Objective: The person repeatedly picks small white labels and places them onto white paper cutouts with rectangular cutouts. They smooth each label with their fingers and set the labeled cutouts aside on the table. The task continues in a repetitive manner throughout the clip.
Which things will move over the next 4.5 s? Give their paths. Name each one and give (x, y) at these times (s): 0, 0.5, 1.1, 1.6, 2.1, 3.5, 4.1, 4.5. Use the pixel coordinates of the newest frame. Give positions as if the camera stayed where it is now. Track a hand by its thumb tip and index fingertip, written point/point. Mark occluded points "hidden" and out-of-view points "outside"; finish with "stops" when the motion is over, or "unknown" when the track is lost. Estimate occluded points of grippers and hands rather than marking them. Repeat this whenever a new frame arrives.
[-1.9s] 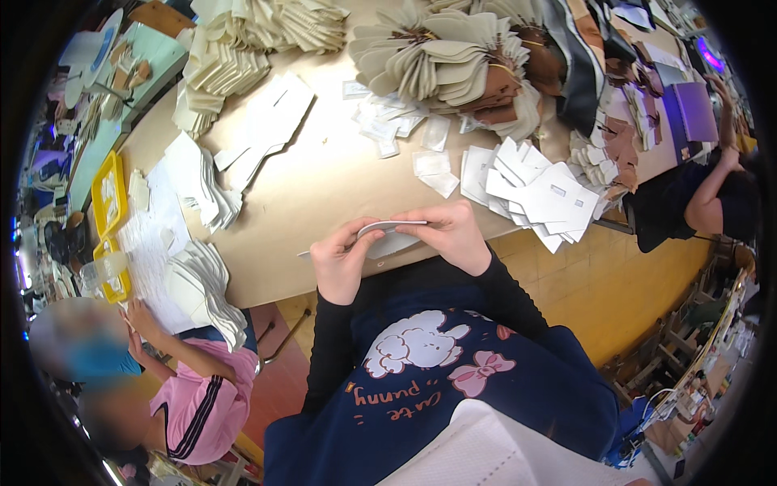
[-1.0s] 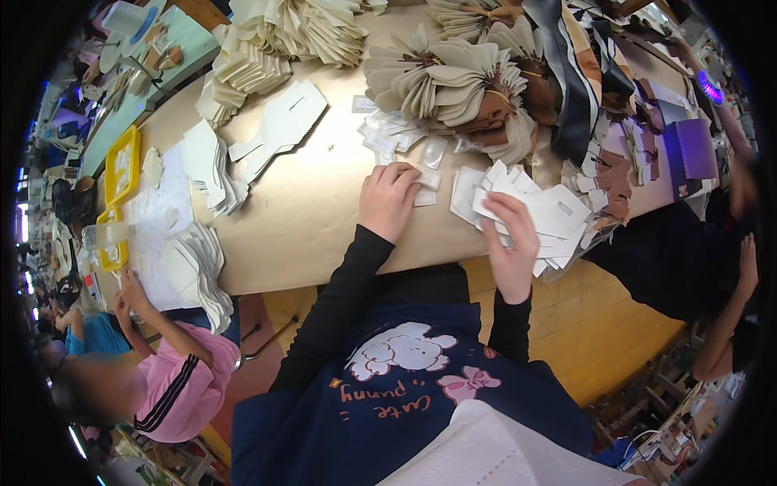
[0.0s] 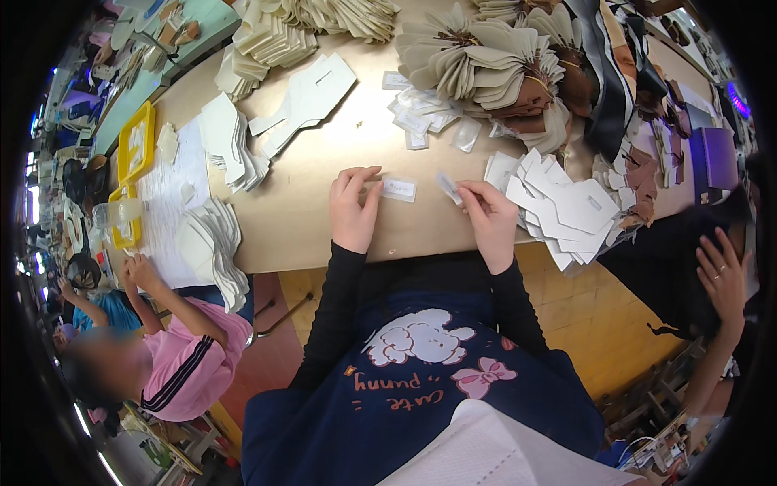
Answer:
small white rectangular label: (449, 187) (428, 202) (421, 215) (426, 210) (422, 204) (421, 221) stops
left hand: (380, 185)/(378, 170) (416, 205)/(416, 195) (412, 200)/(419, 176) (409, 210)/(414, 201) (402, 207)/(406, 195) (413, 247)/(419, 234) (408, 237)/(414, 235) (404, 233)/(410, 219)
right hand: (460, 191)/(457, 185) (442, 201)/(435, 195) (433, 209)/(429, 203) (440, 199)/(435, 200) (451, 193)/(452, 187) (430, 245)/(431, 236) (431, 236)/(430, 238) (453, 227)/(450, 222)

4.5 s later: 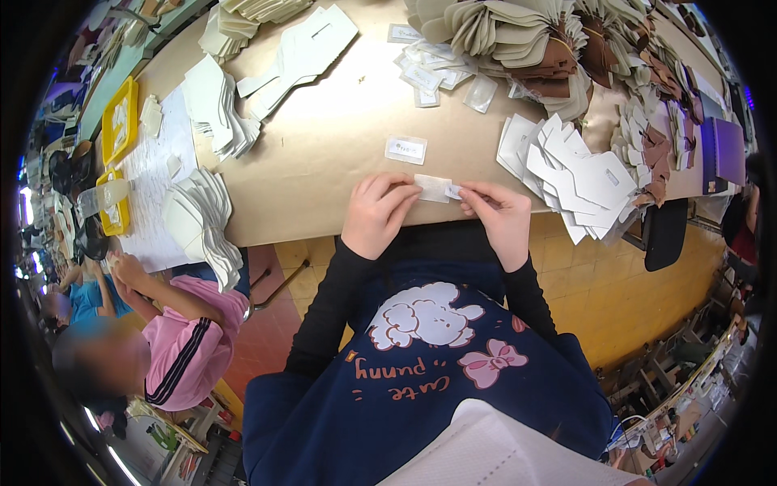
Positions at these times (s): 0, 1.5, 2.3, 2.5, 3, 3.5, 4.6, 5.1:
left hand: (410, 198)/(417, 183) (416, 227)/(415, 201) (416, 225)/(420, 192) (418, 227)/(419, 191) (432, 228)/(428, 192) (430, 229)/(427, 196) (422, 201)/(416, 173) (420, 202)/(417, 189)
right hand: (464, 192)/(460, 187) (440, 191)/(440, 191) (446, 186)/(449, 195) (446, 186)/(450, 195) (447, 186)/(451, 193) (450, 191)/(457, 173) (446, 201)/(454, 172) (442, 201)/(449, 169)

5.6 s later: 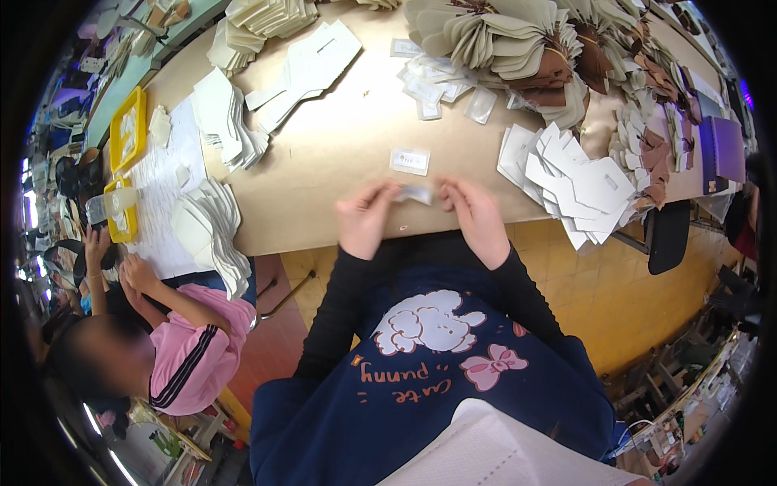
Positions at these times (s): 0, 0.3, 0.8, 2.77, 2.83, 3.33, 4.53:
small white rectangular label: (414, 193) (338, 151) stops
small white rectangular label: (409, 160) (409, 160) (435, 183) (466, 177) (463, 178) (442, 178) (418, 173)
left hand: (388, 189)/(388, 183) (337, 151)/(323, 139) (414, 179)/(409, 177) (450, 191)/(448, 186) (449, 188)/(446, 183) (445, 185)/(435, 190) (402, 181)/(390, 190)
right hand: (448, 192)/(443, 179) (461, 181)/(459, 164) (448, 183)/(441, 182) (483, 160)/(471, 166) (481, 163)/(468, 167) (452, 188)/(451, 187) (573, 177)/(572, 176)

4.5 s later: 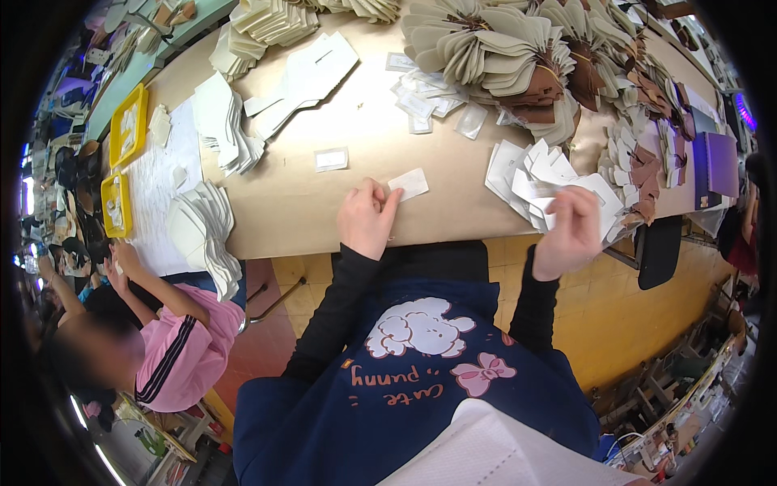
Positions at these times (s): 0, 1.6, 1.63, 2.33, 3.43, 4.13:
left hand: (392, 192)/(380, 201) (395, 225)/(398, 207) (394, 225)/(398, 208) (395, 221)/(402, 195) stops
right hand: (560, 193)/(558, 192) (437, 206)/(435, 200) (429, 207)/(426, 201) (440, 223)/(441, 227) (420, 188)/(422, 189) (426, 181)/(435, 185)

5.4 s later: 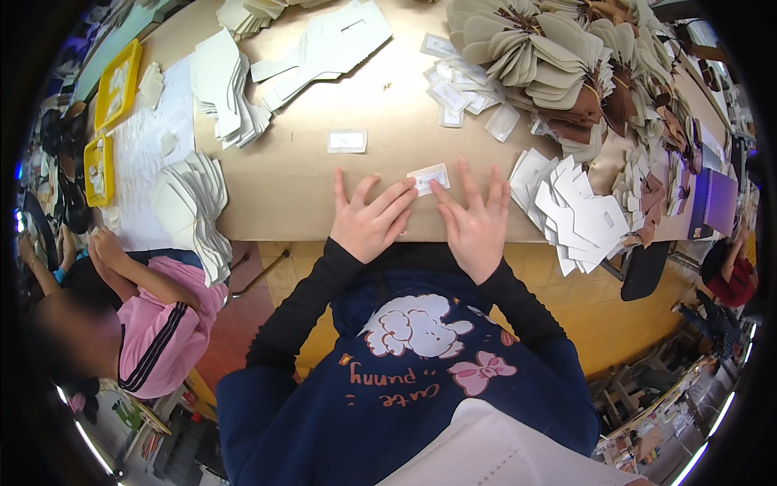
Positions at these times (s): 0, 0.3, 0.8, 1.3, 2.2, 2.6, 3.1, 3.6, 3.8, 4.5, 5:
small white rectangular label: (429, 180) (427, 179) (429, 180) (431, 187) (437, 188) (448, 205) (455, 212) (455, 205) (427, 177) (421, 180) (421, 180)
left hand: (404, 210)/(412, 190) (404, 209)/(414, 187) (409, 201)/(412, 180) (422, 193)/(422, 173) (413, 180)/(413, 176) (433, 193)/(432, 203) (437, 207)/(429, 213) (440, 194)/(429, 209) (423, 175)/(405, 181) (325, 64)/(309, 52) (331, 41)/(315, 36)
right hand: (445, 206)/(436, 181) (456, 197)/(447, 174) (461, 187)/(458, 162) (455, 197)/(464, 167) (447, 196)/(450, 184) (453, 209)/(455, 215) (459, 211)/(464, 218) (458, 198)/(459, 212) (462, 178)/(463, 176) stops

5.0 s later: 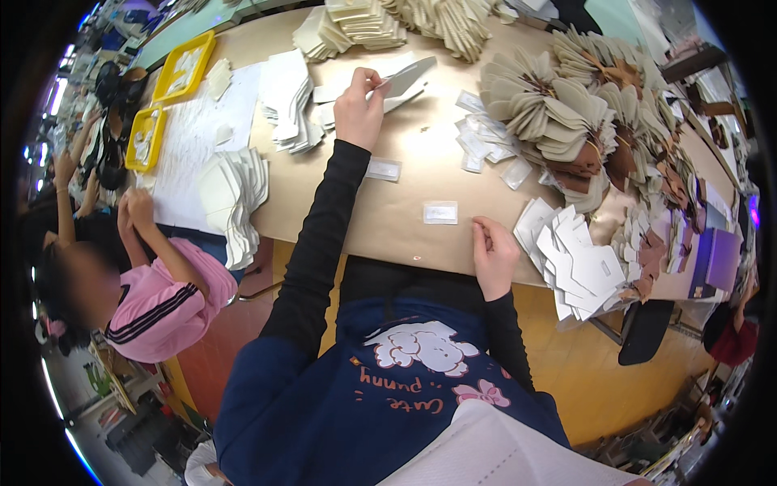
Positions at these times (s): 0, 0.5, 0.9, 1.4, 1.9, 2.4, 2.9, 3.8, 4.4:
white cutout with rectangular window: (401, 79) (441, 225) stops
left hand: (385, 83)/(373, 75) (422, 222)/(421, 205) (414, 222)/(408, 217) (422, 225)/(417, 222) (421, 224)/(415, 221) (421, 225)/(416, 221) (423, 223)/(418, 219) stops
right hand: (478, 225)/(479, 222) (482, 241)/(478, 229) (461, 234)/(466, 241) (467, 229)/(472, 237) (463, 230)/(470, 236) (463, 229)/(472, 236) (463, 229)/(471, 236) (463, 228)/(472, 236) (472, 225)/(478, 220)

